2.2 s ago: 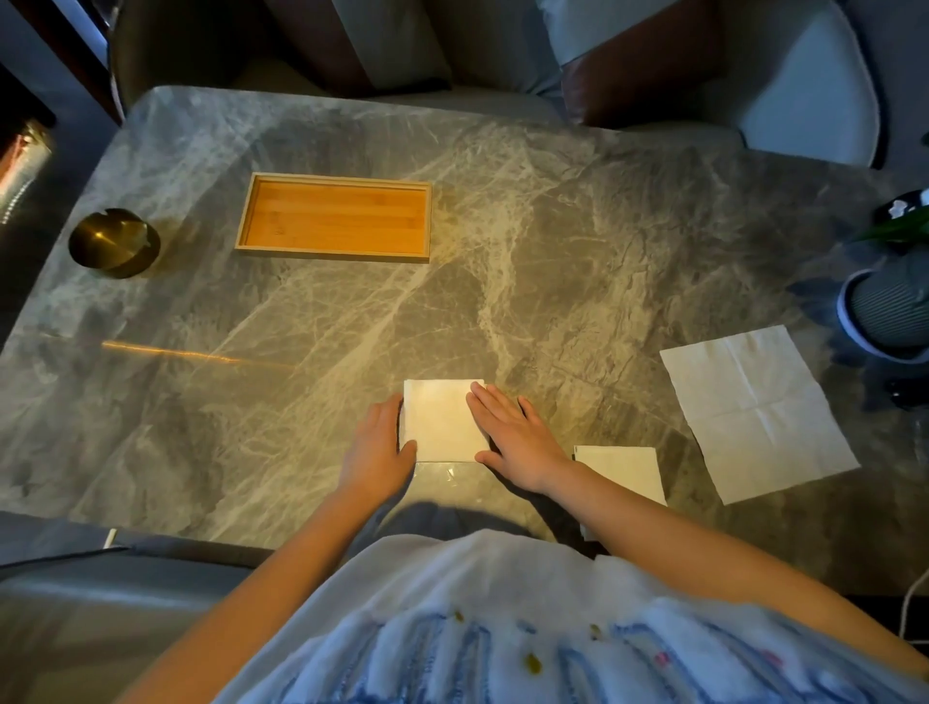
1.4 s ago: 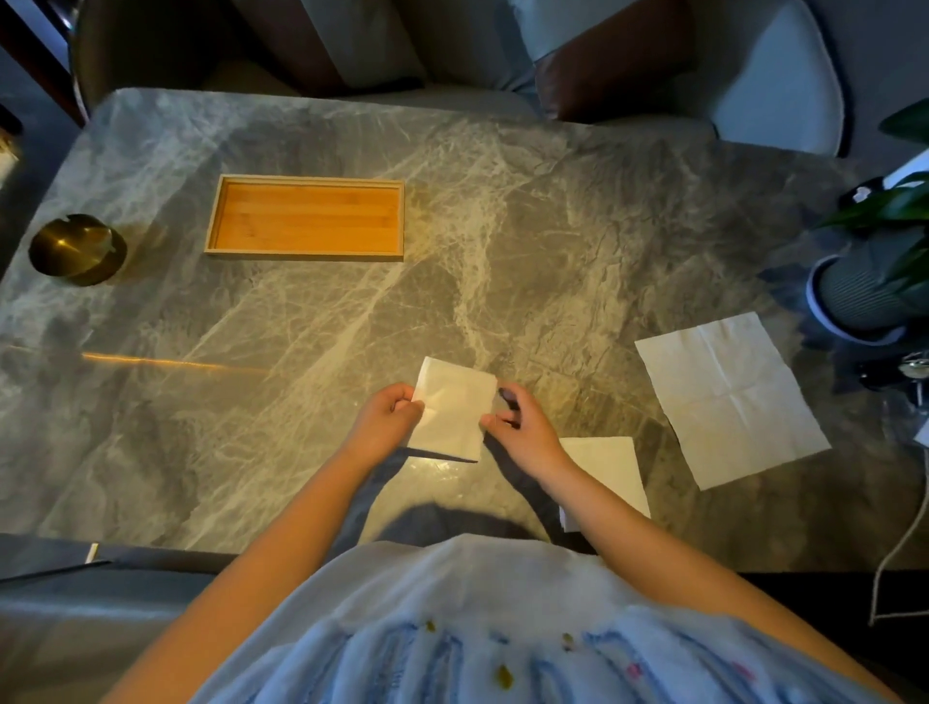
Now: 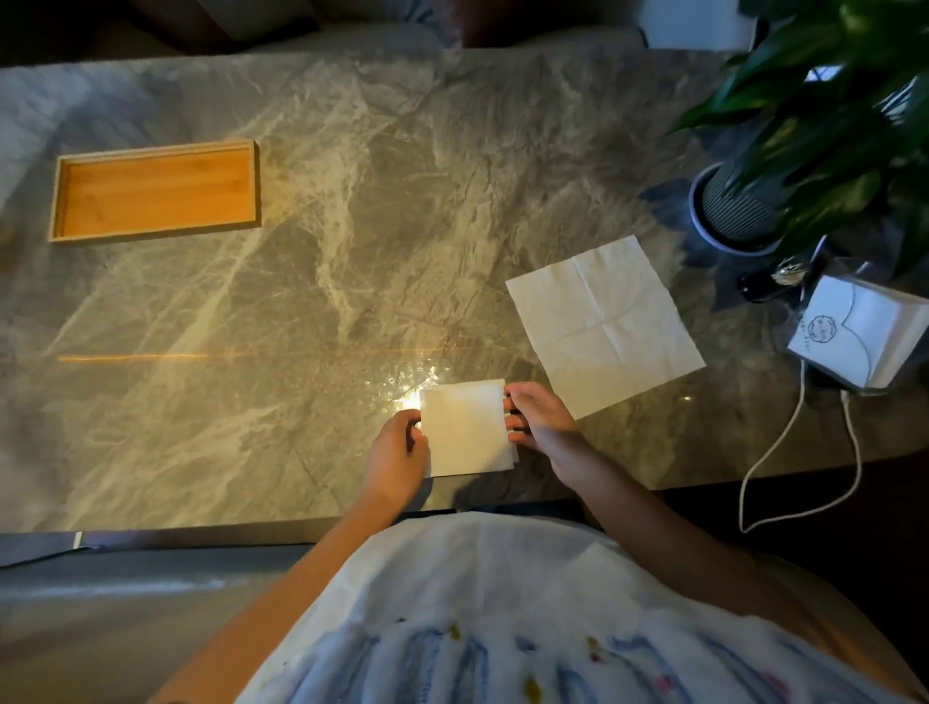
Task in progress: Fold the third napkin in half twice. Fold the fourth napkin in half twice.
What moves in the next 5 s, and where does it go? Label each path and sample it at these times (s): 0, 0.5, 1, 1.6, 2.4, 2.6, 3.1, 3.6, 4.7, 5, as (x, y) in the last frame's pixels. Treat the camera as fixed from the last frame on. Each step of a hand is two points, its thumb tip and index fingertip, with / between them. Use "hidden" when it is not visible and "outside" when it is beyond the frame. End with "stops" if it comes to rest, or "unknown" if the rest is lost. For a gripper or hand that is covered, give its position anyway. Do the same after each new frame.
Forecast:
white paper napkin: (466, 427) (469, 423) (467, 426) (469, 426) (469, 426) (473, 427) (481, 434) (503, 429) stops
white paper napkin: (604, 324) (604, 324) (604, 324) (604, 324) (604, 324) (604, 324) (604, 324) (604, 324) (589, 332) (584, 328)
left hand: (417, 429)/(424, 415) (428, 435)/(414, 412) (419, 456)/(416, 432) (410, 462)/(421, 466) (406, 458)/(410, 456) (420, 438)/(434, 446) (425, 443)/(435, 450) (430, 424)/(413, 410) (544, 403)/(545, 347) (544, 409)/(553, 329)
right hand: (511, 390)/(501, 393) (516, 384)/(505, 387) (511, 386)/(502, 393) (507, 387)/(503, 388) (482, 373)/(485, 350) (504, 392)/(500, 399) (512, 400)/(508, 399) (527, 394)/(521, 387) (629, 396)/(628, 380) (639, 367)/(638, 366)

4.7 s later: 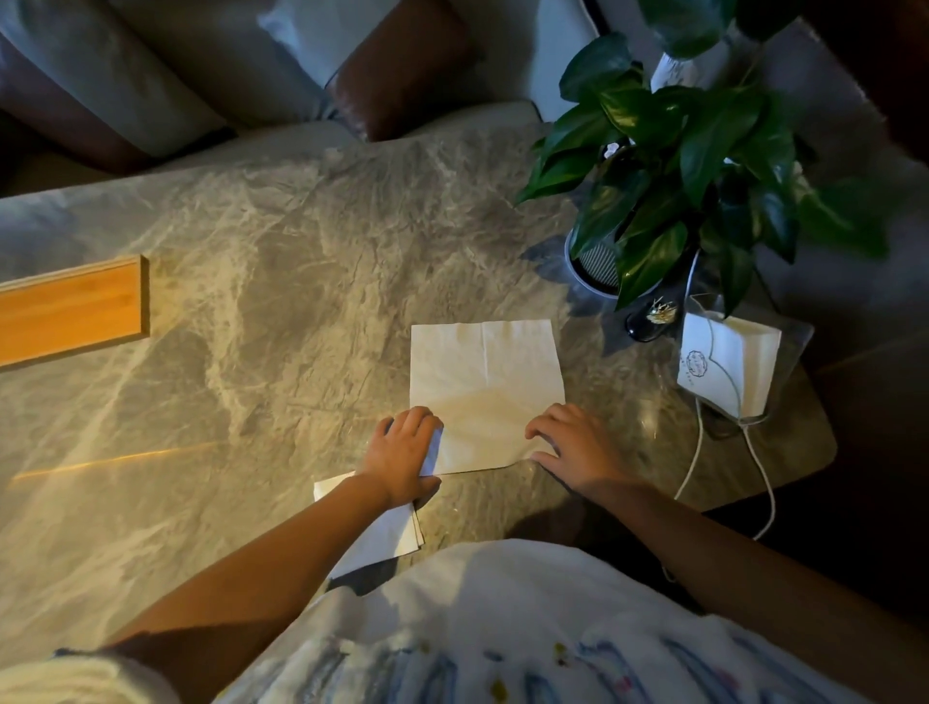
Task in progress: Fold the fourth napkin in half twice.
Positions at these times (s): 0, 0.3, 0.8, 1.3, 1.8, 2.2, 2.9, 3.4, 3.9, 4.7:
white paper napkin: (486, 395) (478, 392) (467, 408) (476, 401) (493, 414) (497, 415) (497, 413) (495, 415) (484, 403) (487, 408)
left hand: (444, 477)/(440, 417) (444, 483)/(444, 399) (408, 425)/(420, 414) (417, 436)/(423, 426) (429, 425)/(417, 430) (423, 418)/(418, 403) (451, 488)/(469, 455) (439, 487)/(451, 472) (451, 461)/(459, 423) (452, 467)/(472, 428)
right hand: (531, 456)/(528, 439) (531, 426)/(529, 426) (542, 422)/(531, 415) (536, 414)/(535, 408) (567, 428)/(564, 423) (573, 428)/(576, 434) (519, 455)/(515, 436) (557, 458)/(551, 435) (508, 446)/(504, 420) (514, 446)/(510, 441)

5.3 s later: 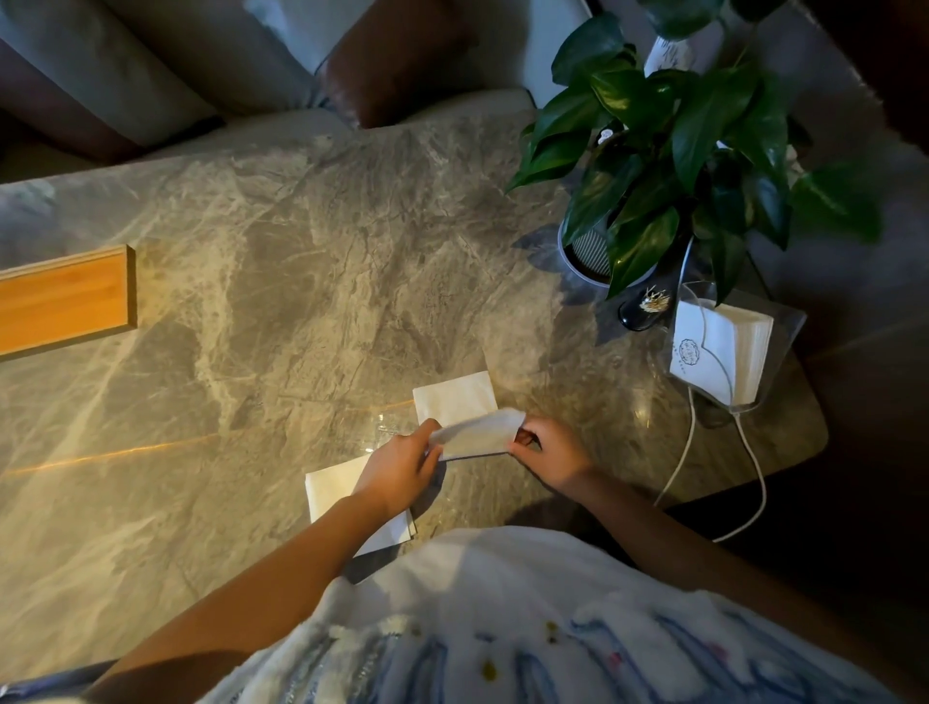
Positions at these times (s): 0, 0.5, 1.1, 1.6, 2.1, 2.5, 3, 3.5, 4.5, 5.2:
left hand: (437, 443)/(439, 431) (440, 454)/(433, 434) (437, 450)/(428, 428) (425, 439)/(420, 411) (448, 478)/(459, 444) (457, 461)/(460, 419) (459, 459)/(453, 410) (461, 464)/(450, 409) (455, 465)/(425, 416) (457, 437)/(444, 429)
right hand: (508, 444)/(509, 441) (510, 447)/(507, 424) (511, 440)/(510, 413) (512, 434)/(517, 402) (501, 446)/(495, 404) (490, 452)/(476, 409) (493, 453)/(476, 409) (497, 458)/(488, 409) (515, 436)/(505, 407) (508, 449)/(502, 397)

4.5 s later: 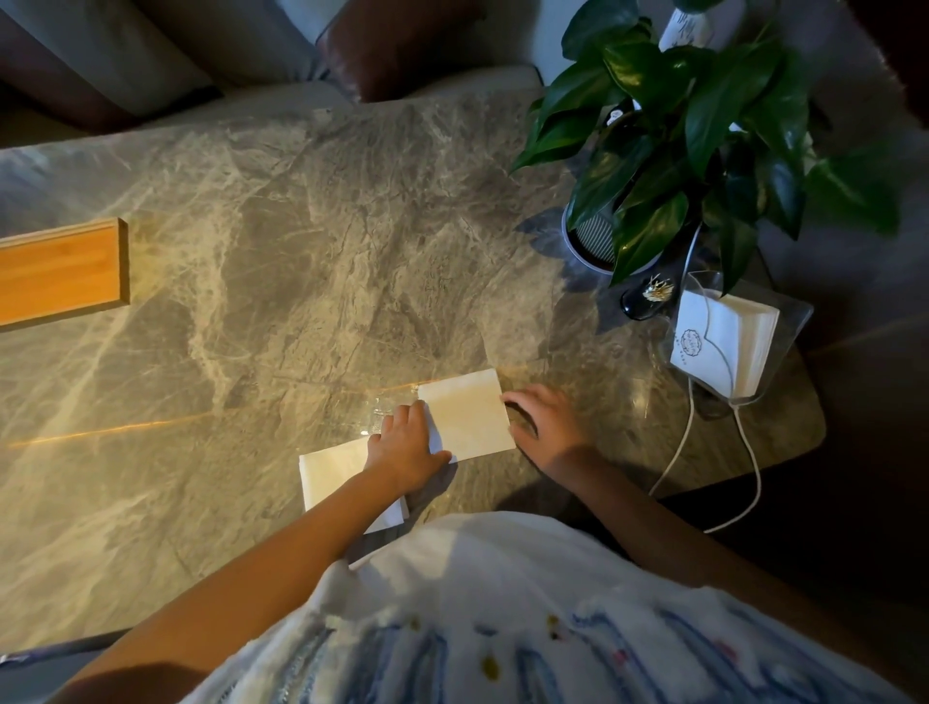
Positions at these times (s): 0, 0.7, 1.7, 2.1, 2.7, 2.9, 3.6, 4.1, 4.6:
white paper napkin: (466, 415) (465, 415) (468, 414) (453, 424) (369, 467) (354, 483) stops
left hand: (450, 450)/(421, 401) (453, 422)/(440, 415) (448, 424)/(456, 412) (427, 431)/(438, 419) (337, 457)/(350, 451) (310, 460)/(324, 463) (298, 469)/(307, 477) (321, 511)/(299, 495) (334, 507)/(320, 513)
right hand: (511, 423)/(503, 394) (504, 436)/(499, 384) (496, 431)/(495, 381) (491, 414)/(482, 415) (410, 452)/(406, 450) (398, 459)/(390, 473) (391, 465)/(389, 476) (375, 491)/(360, 461) (384, 510)/(359, 449)

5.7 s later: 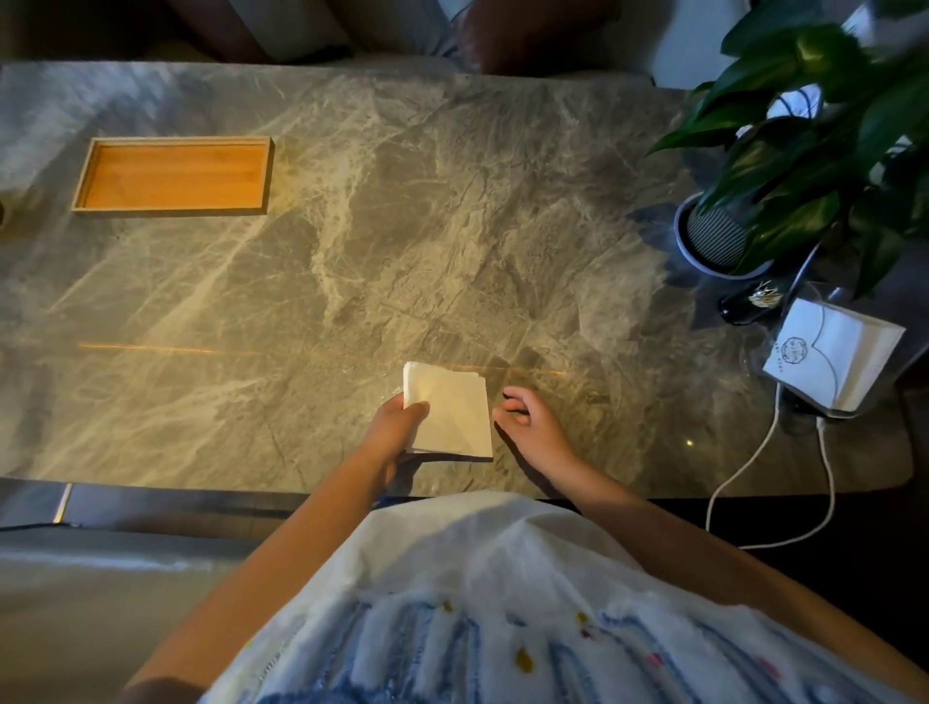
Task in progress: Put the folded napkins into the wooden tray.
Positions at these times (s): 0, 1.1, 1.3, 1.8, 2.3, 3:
white paper napkin: (449, 411) (280, 357) (234, 309) (193, 190) (200, 160) (212, 164)
stack of folded white napkins: (449, 414) (278, 359) (231, 311) (190, 191) (197, 160) (209, 164)
left hand: (425, 406)/(429, 398) (234, 367)/(256, 362) (189, 309)/(215, 310) (142, 172)/(170, 187) (161, 148)/(180, 156) (180, 150)/(184, 154)
right hand: (494, 410)/(502, 389) (331, 347)/(307, 356) (281, 300)/(265, 309) (233, 176)/(213, 186) (251, 135)/(225, 162) (253, 146)/(261, 161)

